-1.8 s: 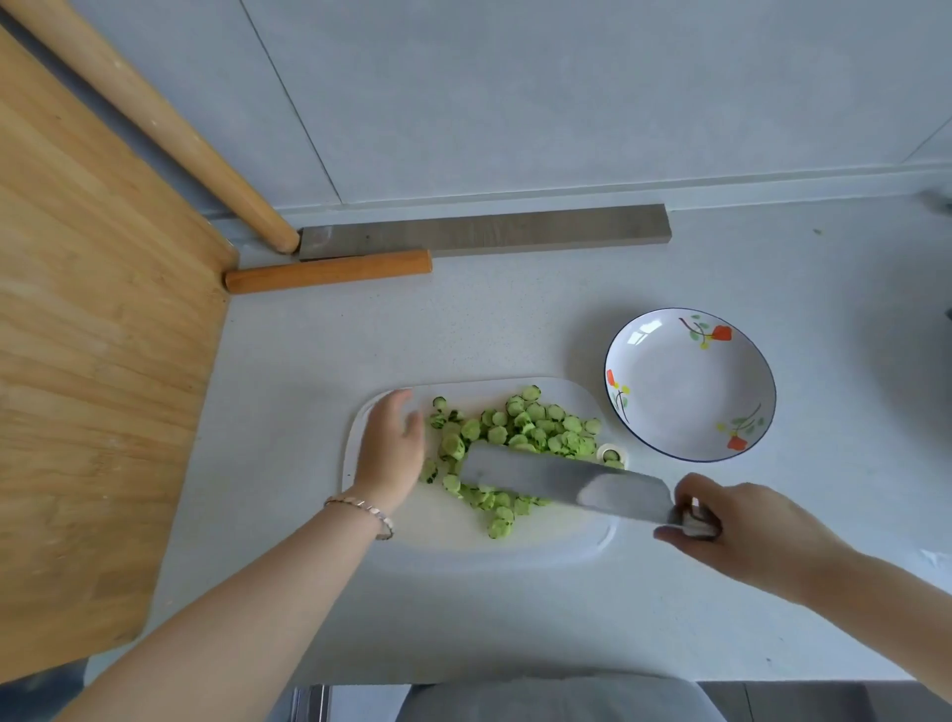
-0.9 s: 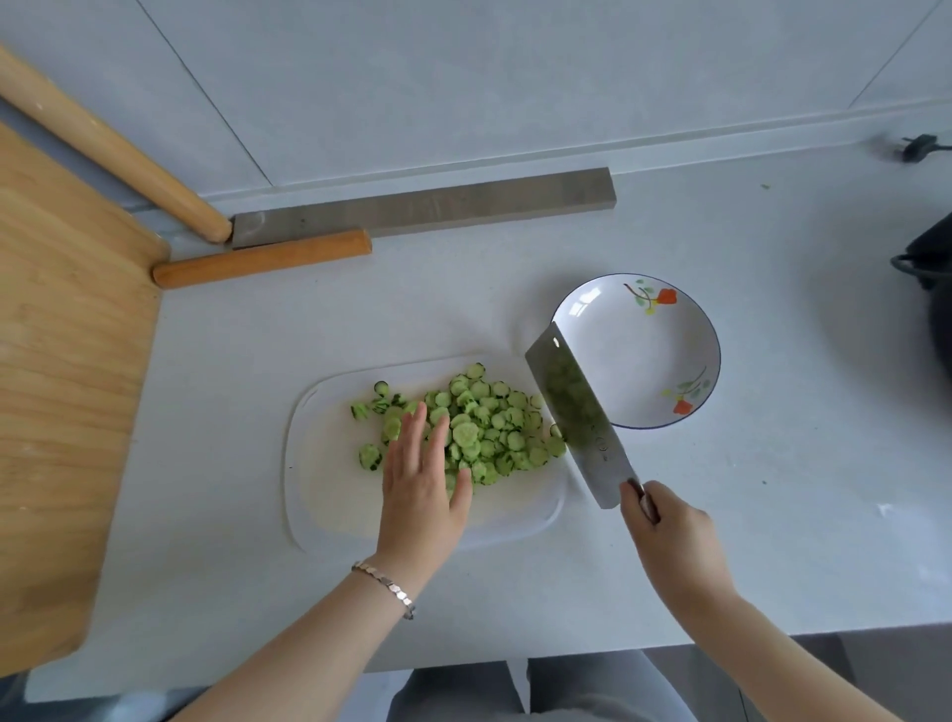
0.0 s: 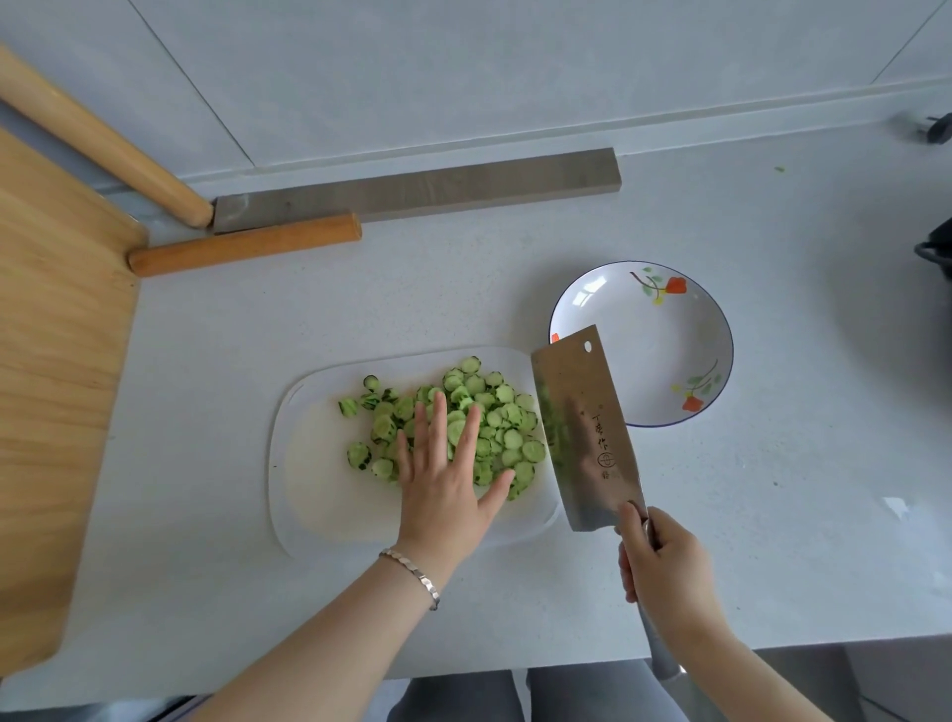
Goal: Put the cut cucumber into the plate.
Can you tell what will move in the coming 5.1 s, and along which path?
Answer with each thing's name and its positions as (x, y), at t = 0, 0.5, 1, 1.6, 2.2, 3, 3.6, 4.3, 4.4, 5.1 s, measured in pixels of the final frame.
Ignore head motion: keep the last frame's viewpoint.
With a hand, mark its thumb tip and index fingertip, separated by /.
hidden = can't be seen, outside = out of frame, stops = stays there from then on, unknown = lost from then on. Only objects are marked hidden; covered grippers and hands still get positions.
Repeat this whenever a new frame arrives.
steel cleaver: (595, 454) (573, 450) (578, 448) (574, 454) (547, 465) (707, 368) (728, 327) (737, 323) (734, 324) (598, 426)
pile of cucumber slices: (469, 426) (469, 426) (469, 426) (469, 426) (454, 418) (642, 326) (653, 327) (674, 367) stops
left hand: (507, 465)/(470, 406) (518, 453)/(476, 404) (521, 448)/(480, 401) (517, 451)/(477, 402) (525, 449)/(501, 410) (666, 346)/(644, 327) (650, 341)/(659, 294) (653, 336)/(656, 326) (649, 301)/(657, 266) (431, 437)/(391, 391)
right hand: (622, 507)/(623, 549) (600, 498)/(595, 536) (604, 499)/(601, 539) (603, 499)/(597, 534) (561, 500)/(561, 536) (726, 409)/(728, 447) (768, 369)/(765, 413) (779, 366)/(779, 412) (780, 365)/(782, 411) (636, 466)/(638, 506)

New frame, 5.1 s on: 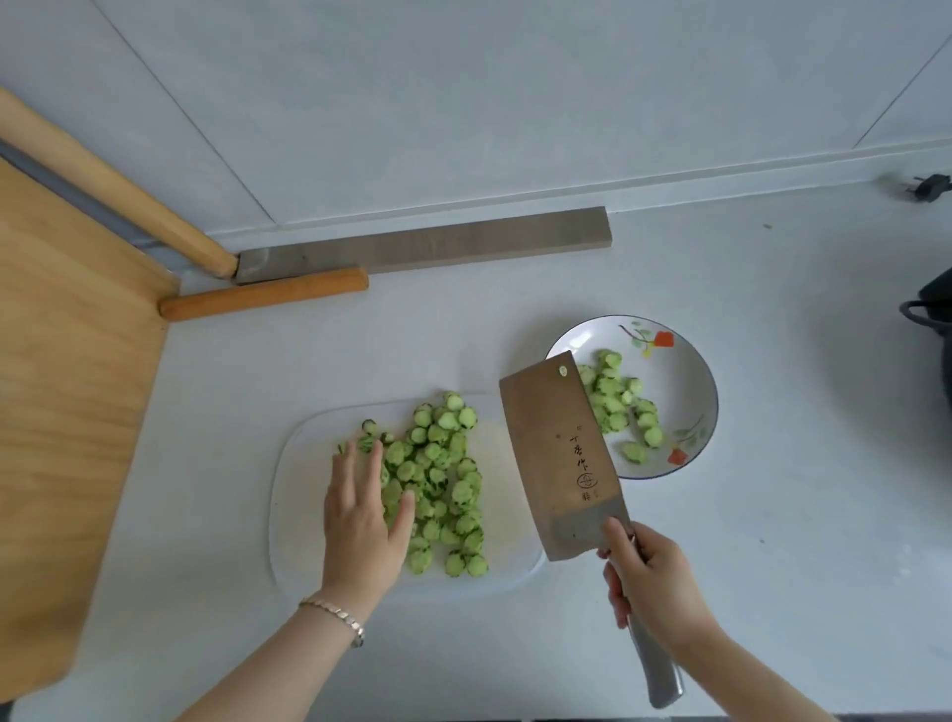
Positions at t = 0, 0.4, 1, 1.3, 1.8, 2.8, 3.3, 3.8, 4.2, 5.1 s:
steel cleaver: (573, 481) (544, 542) (515, 541) (523, 538) (578, 500) (693, 407) (641, 431) (556, 510) (496, 505) (507, 514)
pile of cucumber slices: (439, 485) (439, 485) (438, 468) (451, 467) (528, 436) (625, 418) (625, 418) (625, 418) (428, 454) (471, 450)
left hand: (413, 486)/(381, 439) (455, 530)/(432, 475) (500, 515)/(475, 480) (512, 513)/(498, 482) (560, 459)/(553, 435) (614, 369)/(603, 338) (460, 415)/(455, 382) (418, 496)/(390, 448) (434, 474)/(418, 440) (486, 468)/(469, 437)
right hand: (608, 522)/(608, 563) (572, 590)/(567, 632) (524, 585)/(522, 629) (519, 584)/(520, 629) (580, 547)/(578, 587) (737, 453)/(747, 501) (678, 475)/(679, 519) (579, 556)/(570, 593) (514, 546)/(505, 582) (516, 556)/(511, 593)

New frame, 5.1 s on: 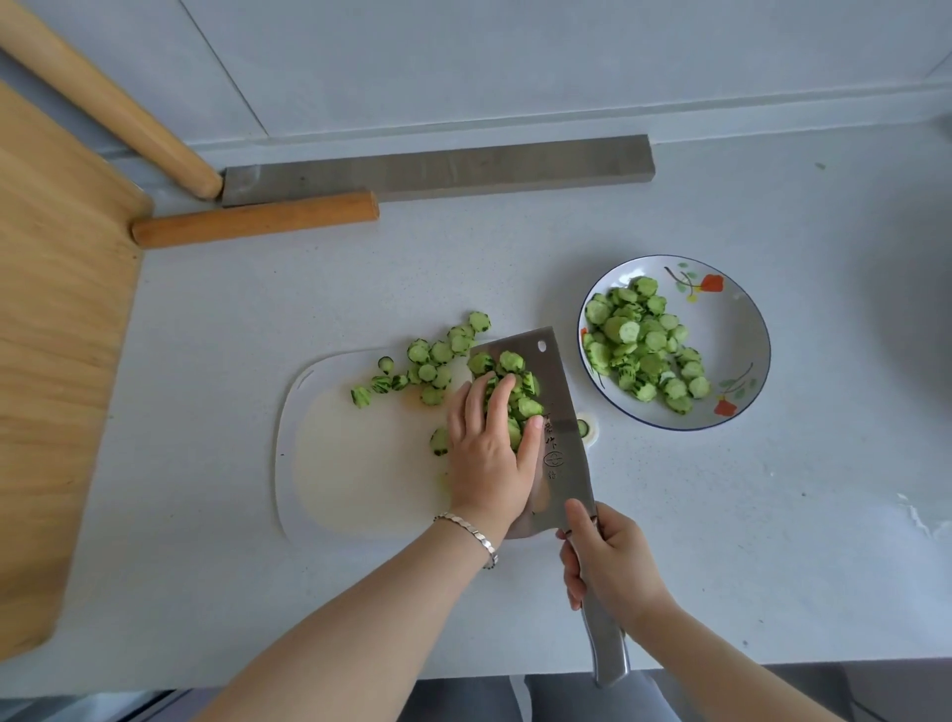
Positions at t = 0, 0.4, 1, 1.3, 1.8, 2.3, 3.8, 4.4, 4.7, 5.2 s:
steel cleaver: (553, 462) (687, 396) (782, 340) (788, 324) (807, 318) (697, 343) (589, 354) (579, 378) (585, 371) (574, 369)
pile of cucumber slices: (509, 395) (627, 323) (685, 321) (660, 347) stops
left hand: (531, 413)/(509, 379) (668, 330)/(631, 302) (734, 278)/(705, 257) (724, 297)/(699, 299) (683, 354)/(692, 350) (623, 374)/(671, 332) (458, 336)/(474, 326) (461, 341)/(463, 319) (459, 334)/(477, 329) (430, 344)/(428, 332)
right hand: (564, 505)/(560, 544) (700, 436)/(700, 478) (821, 388)/(850, 435) (839, 374)/(845, 421) (856, 370)/(859, 422) (735, 394)/(756, 443) (628, 392)/(641, 435) (618, 416)/(633, 462) (623, 411)/(638, 455) (615, 408)/(631, 451)

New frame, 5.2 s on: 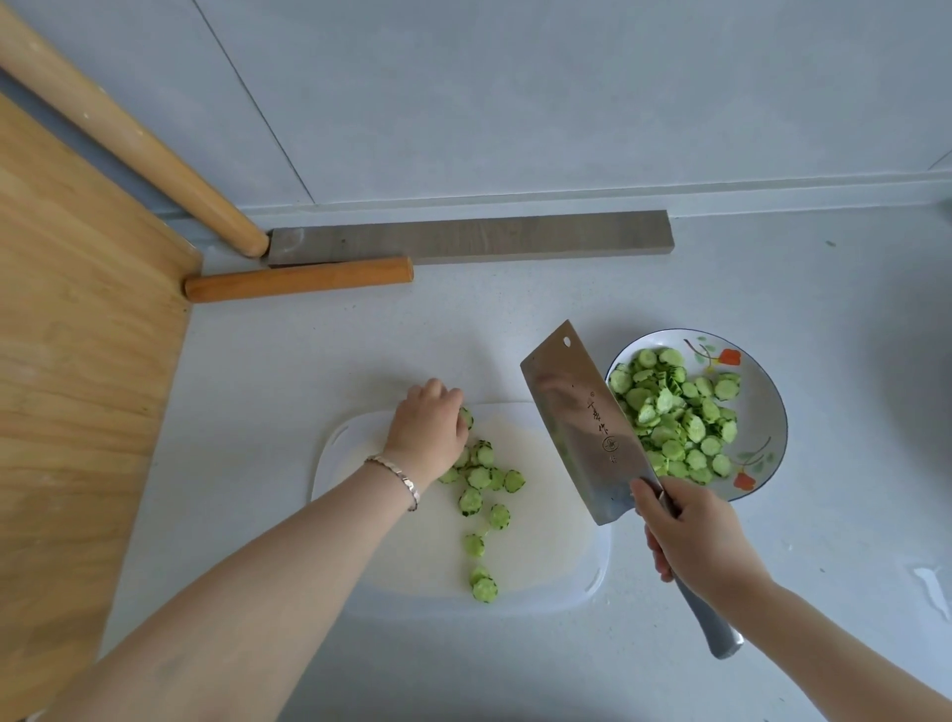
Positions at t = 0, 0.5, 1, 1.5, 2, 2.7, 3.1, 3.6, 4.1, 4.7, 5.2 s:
steel cleaver: (598, 445) (605, 471) (612, 530) (574, 519) (579, 516) (621, 482) (590, 503) (550, 520) (568, 524) (554, 540) (580, 535)
left hand: (458, 408)/(456, 395) (482, 508)/(486, 490) (419, 498)/(408, 470) (488, 491)/(457, 457) (483, 502)/(450, 472) (484, 495)/(452, 468) (489, 486)/(463, 463) (500, 475)/(474, 450) (539, 472)/(523, 444) (485, 568)/(483, 514) (539, 527)/(537, 502)
right hand: (637, 485)/(653, 530) (642, 513)/(658, 560) (647, 576)/(645, 619) (609, 561)/(612, 603) (615, 556)/(620, 599) (653, 523)/(657, 567) (626, 542)/(627, 582) (575, 566)/(584, 606) (587, 564)/(599, 604) (592, 570)/(608, 610) (611, 561)/(625, 602)

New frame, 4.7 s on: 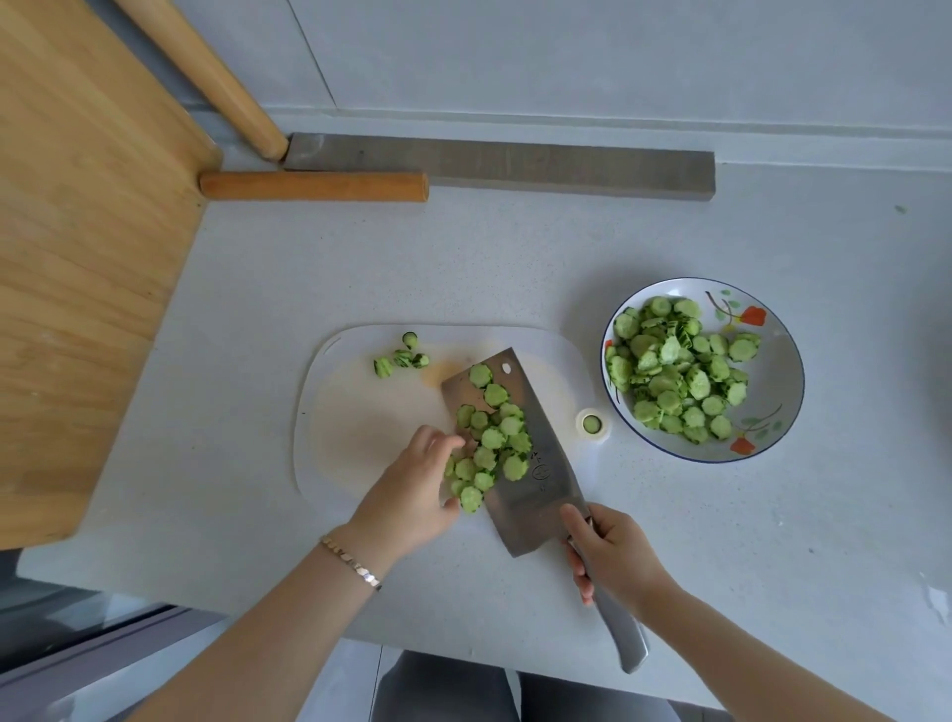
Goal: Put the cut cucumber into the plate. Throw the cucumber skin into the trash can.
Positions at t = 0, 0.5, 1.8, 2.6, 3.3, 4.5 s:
steel cleaver: (530, 476) (555, 474) (816, 378) (826, 363) (701, 356) (474, 410)
left hand: (455, 494)/(462, 442) (514, 459)/(516, 433) (758, 267)/(755, 240) (736, 343)/(747, 317) (477, 346)/(484, 330) (404, 365)/(409, 325)
right hand: (563, 511)/(572, 551) (584, 503)/(590, 545) (868, 423)/(896, 481) (882, 415)/(905, 479) (738, 400)/(758, 456) (496, 447)/(496, 478)

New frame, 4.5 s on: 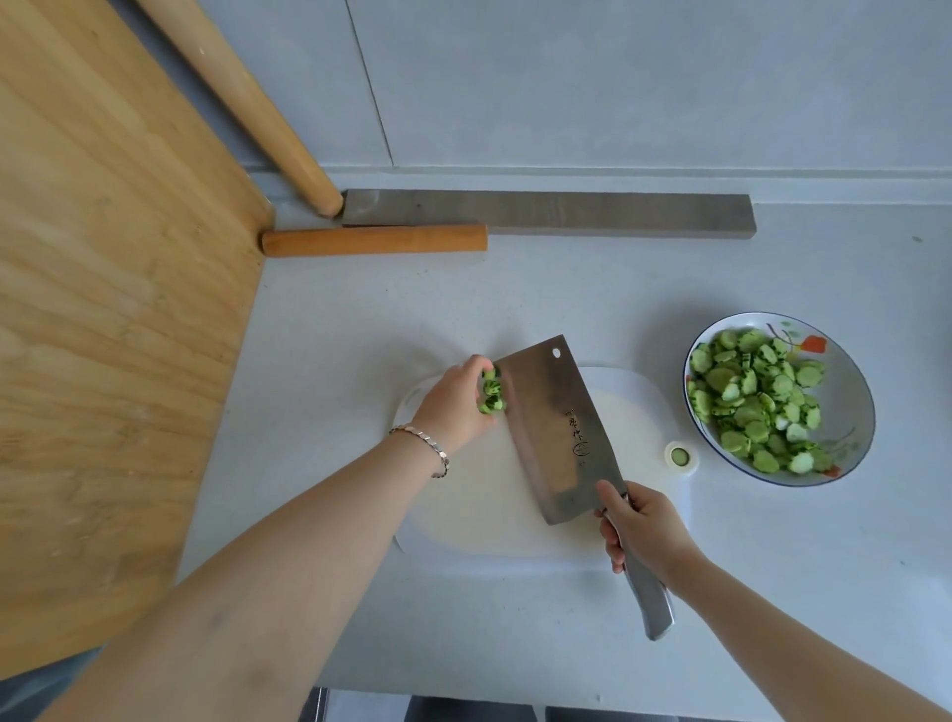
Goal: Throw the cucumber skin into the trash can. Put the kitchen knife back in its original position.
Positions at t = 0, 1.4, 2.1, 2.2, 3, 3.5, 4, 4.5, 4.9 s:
steel cleaver: (568, 451) (476, 521) hidden hidden hidden hidden hidden hidden outside
cucumber skin scraps: (491, 392) (389, 489) hidden hidden hidden hidden hidden hidden hidden
left hand: (491, 411)/(491, 371) (409, 485)/(380, 447) unknown
right hand: (595, 486)/(602, 518) (519, 519)/(557, 560) unknown

